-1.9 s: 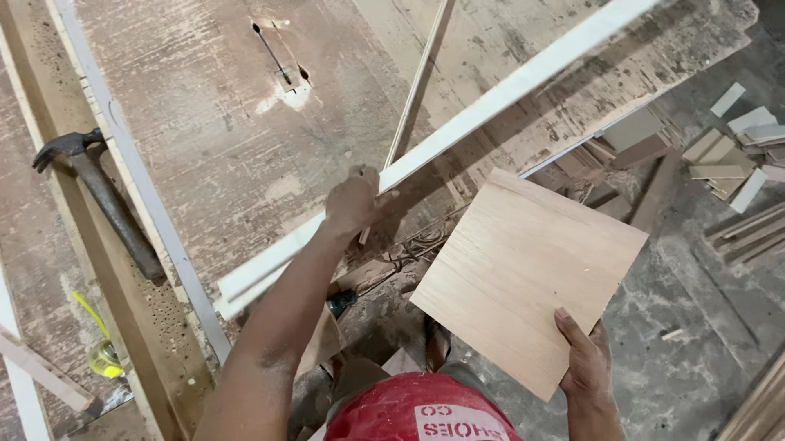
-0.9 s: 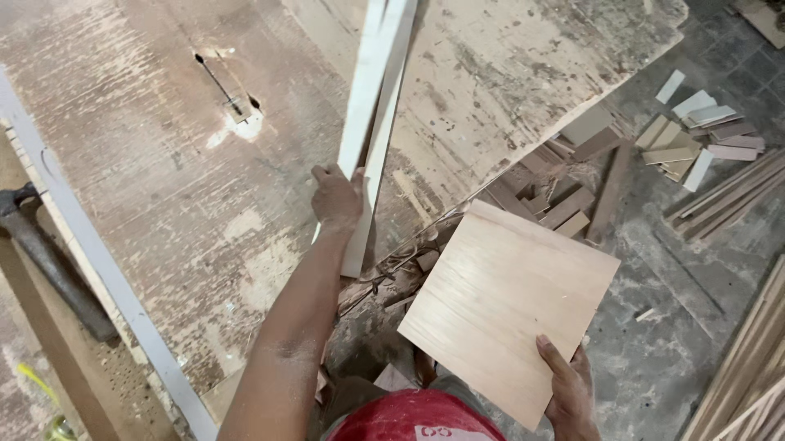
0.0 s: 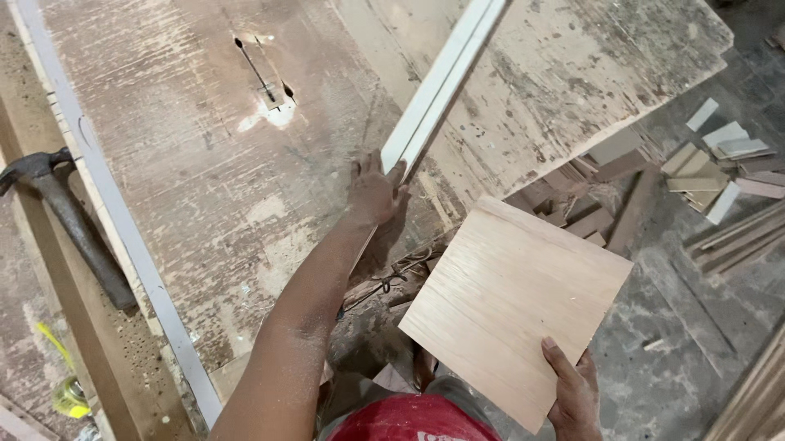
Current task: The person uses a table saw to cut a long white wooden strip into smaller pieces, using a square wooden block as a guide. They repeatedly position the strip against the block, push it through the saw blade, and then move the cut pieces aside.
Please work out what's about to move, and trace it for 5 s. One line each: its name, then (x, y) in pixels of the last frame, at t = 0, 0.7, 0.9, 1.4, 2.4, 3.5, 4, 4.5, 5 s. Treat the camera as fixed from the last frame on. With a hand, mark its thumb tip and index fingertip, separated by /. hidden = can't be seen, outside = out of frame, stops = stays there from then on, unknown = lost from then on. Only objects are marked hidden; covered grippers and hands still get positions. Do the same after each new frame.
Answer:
square plywood guide block: (516, 309) (537, 286) (535, 272) (487, 269) (453, 265) (330, 303) (271, 303) (278, 300) (265, 284)
bunch of long white wooden strips: (435, 92) (472, 78) (484, 94) (451, 122) (411, 133) (387, 135) (379, 137) (355, 143) (333, 119)
left hand: (405, 186)/(404, 161) (402, 201)/(378, 175) (400, 194)/(382, 167) (330, 206)/(319, 182) (326, 212)/(317, 179) (214, 247)/(217, 229) (249, 187)/(239, 174) (239, 185)/(234, 169) (198, 174)/(198, 168)
right hand: (549, 341)/(559, 325) (578, 298)/(611, 291) (570, 294)/(586, 274) (523, 291)/(523, 276) (488, 285)/(489, 269) (365, 281)/(366, 279) (307, 274)/(338, 258) (334, 364)/(303, 315) (330, 340)/(295, 294)

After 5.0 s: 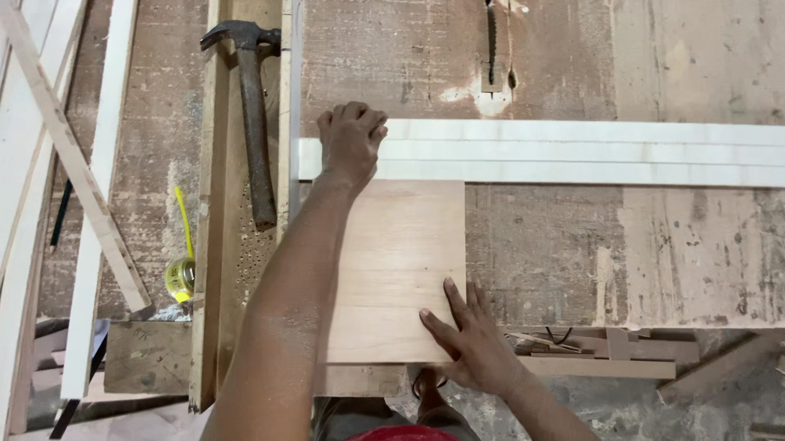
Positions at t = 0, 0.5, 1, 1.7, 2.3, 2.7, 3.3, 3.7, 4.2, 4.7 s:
square plywood guide block: (386, 272) (376, 264) (376, 264) (376, 264) (376, 264) (376, 264) (376, 264) (365, 267) (372, 258) (373, 217)
bunch of long white wooden strips: (564, 152) (566, 137) (526, 138) (540, 142) (578, 151) (578, 151) (578, 151) (566, 145) (584, 131) (578, 99)
left hand: (384, 127)/(386, 119) (389, 162)/(368, 138) (386, 164)/(368, 130) (389, 162)/(363, 124) (383, 167)/(366, 134) (383, 168)/(368, 137) (371, 165)/(356, 132) (370, 143)/(360, 133) (363, 128)/(357, 107) (365, 89)/(360, 73)
right hand: (422, 367)/(422, 311) (487, 257)/(502, 214) (587, 119)/(597, 107) (570, 127)/(581, 110) (527, 377)/(511, 360) (531, 330)/(526, 321) (392, 363)/(402, 324) (355, 363)/(370, 310) (355, 352)/(366, 303) (354, 304)/(368, 257)

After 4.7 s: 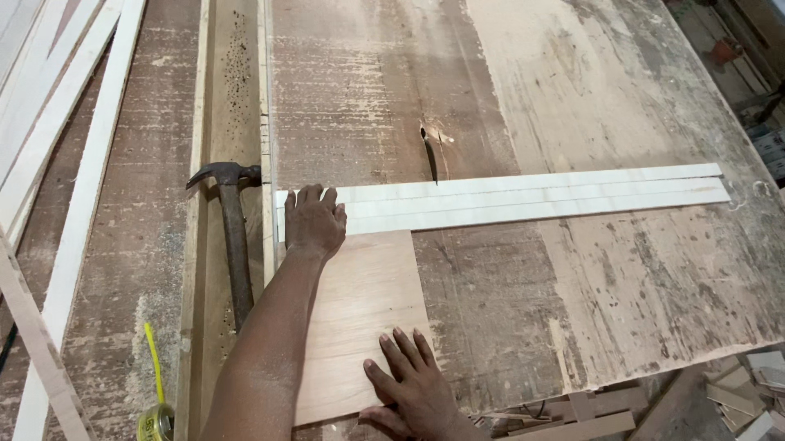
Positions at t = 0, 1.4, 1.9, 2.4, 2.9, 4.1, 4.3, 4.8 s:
square plywood guide block: (362, 321) (360, 310) (373, 364) (365, 373) stops
bunch of long white wooden strips: (505, 200) (578, 161) (578, 161) (530, 168) (618, 271) (603, 329) (601, 333) (647, 307)
bunch of short white wooden strips: hidden (363, 201) (369, 256) (369, 263) (366, 253) (384, 246) (300, 188) (120, 329)
left hand: (341, 208)/(334, 194) (343, 199)/(336, 190) (354, 252)/(344, 243) (348, 253)/(341, 233) (356, 252)/(341, 228) (355, 281)/(347, 258) (296, 281)/(258, 262) (169, 331)/(91, 332)
right hand: (359, 416)/(367, 363) (363, 408)/(370, 350) (551, 203)/(560, 193) (537, 153)/(533, 144) (587, 278)/(579, 260) (537, 382)/(559, 406) (533, 381)/(553, 390) (544, 397)/(558, 412)

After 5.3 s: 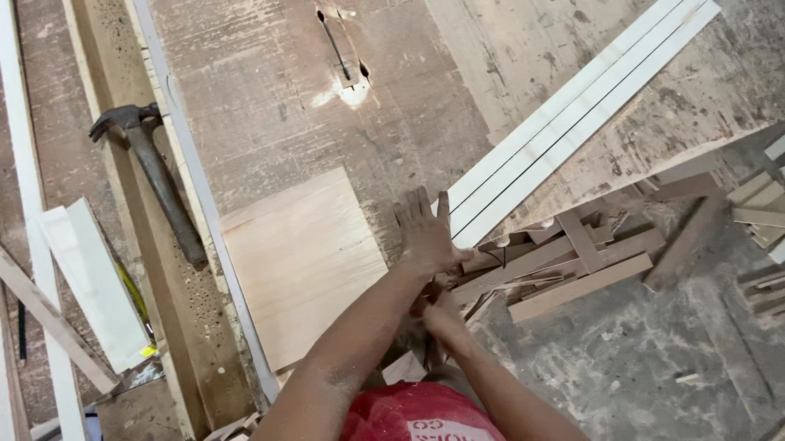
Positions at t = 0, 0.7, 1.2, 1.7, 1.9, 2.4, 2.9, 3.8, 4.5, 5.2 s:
square plywood guide block: (307, 263) (357, 328) (368, 339) (334, 301) (325, 289) (311, 265) (314, 261) (311, 258) (294, 213) (270, 173)
bunch of long white wooden strips: (574, 123) (566, 100) (475, 122) (415, 144) (413, 139) (404, 115) (403, 111) (401, 111) (377, 80) (363, 50)
left hand: (480, 257)/(443, 192) (440, 226)/(432, 177) (315, 221)/(320, 163) (291, 212)/(268, 183) (299, 209)/(261, 184) (292, 187)/(253, 166) (276, 191)/(258, 175) (254, 155)/(243, 142) (239, 111)/(229, 102) (226, 76)/(216, 69)
right hand: (405, 297)/(408, 288) (430, 377)/(425, 359) (449, 384)/(443, 361) (414, 338)/(408, 319) (401, 331)/(397, 313) (379, 304)/(376, 291) (386, 311)/(399, 290) (333, 331)/(324, 295) (312, 278)/(306, 246) (281, 226)/(277, 202)

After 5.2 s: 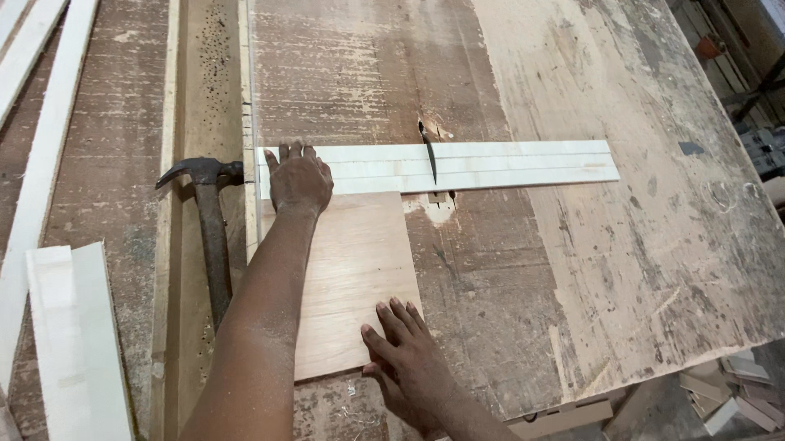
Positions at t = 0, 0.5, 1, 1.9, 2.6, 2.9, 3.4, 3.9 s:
square plywood guide block: (346, 282) (353, 282) (359, 430) (372, 440) (376, 418) stops
bunch of long white wooden strips: (442, 167) (529, 163) (529, 163) (529, 163) (537, 163) (540, 164) (579, 233) (480, 277)
bunch of short white wooden strips: hidden (353, 171) (372, 295) (378, 291) (135, 347) stops
left hand: (320, 160)/(308, 146) (325, 168)/(310, 146) (358, 298)/(334, 295) (347, 329)/(340, 310) (227, 400)/(152, 403) (321, 418)/(296, 405) (402, 354)/(388, 335) (432, 310)/(420, 265)
right hand: (363, 366)/(361, 331) (369, 371)/(365, 335) outside outside (586, 179)/(589, 168) (579, 150)/(572, 139) (612, 222)/(608, 213) (530, 261)/(530, 245)

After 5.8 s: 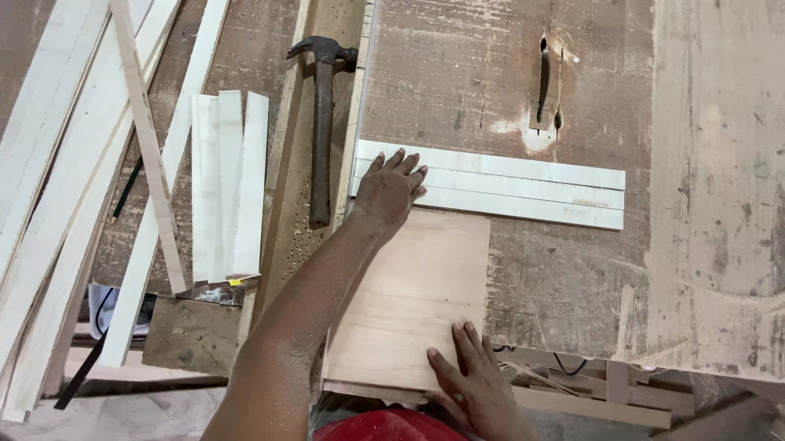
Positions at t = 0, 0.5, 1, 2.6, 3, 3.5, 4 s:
square plywood guide block: (411, 300) (410, 278) (418, 252) (415, 302) (421, 314) (417, 309) (417, 309)
bunch of long white wooden strips: (488, 185) (485, 172) (486, 144) (589, 96) stops
bunch of short white wooden strips: hidden hidden hidden (448, 187) (456, 216) (458, 225) (438, 115)
left hand: (387, 168)/(403, 150) (425, 165)/(418, 163) (428, 139)/(422, 129) (428, 182)/(421, 144) (427, 232)/(427, 195) (404, 234)/(407, 210) (405, 207)/(385, 167)
right hand: (430, 391)/(430, 350) (428, 368)/(427, 328) (430, 335)/(434, 298) (428, 380)/(430, 342) (433, 408)/(437, 371) (429, 423)/(432, 383) (431, 411)/(429, 373)

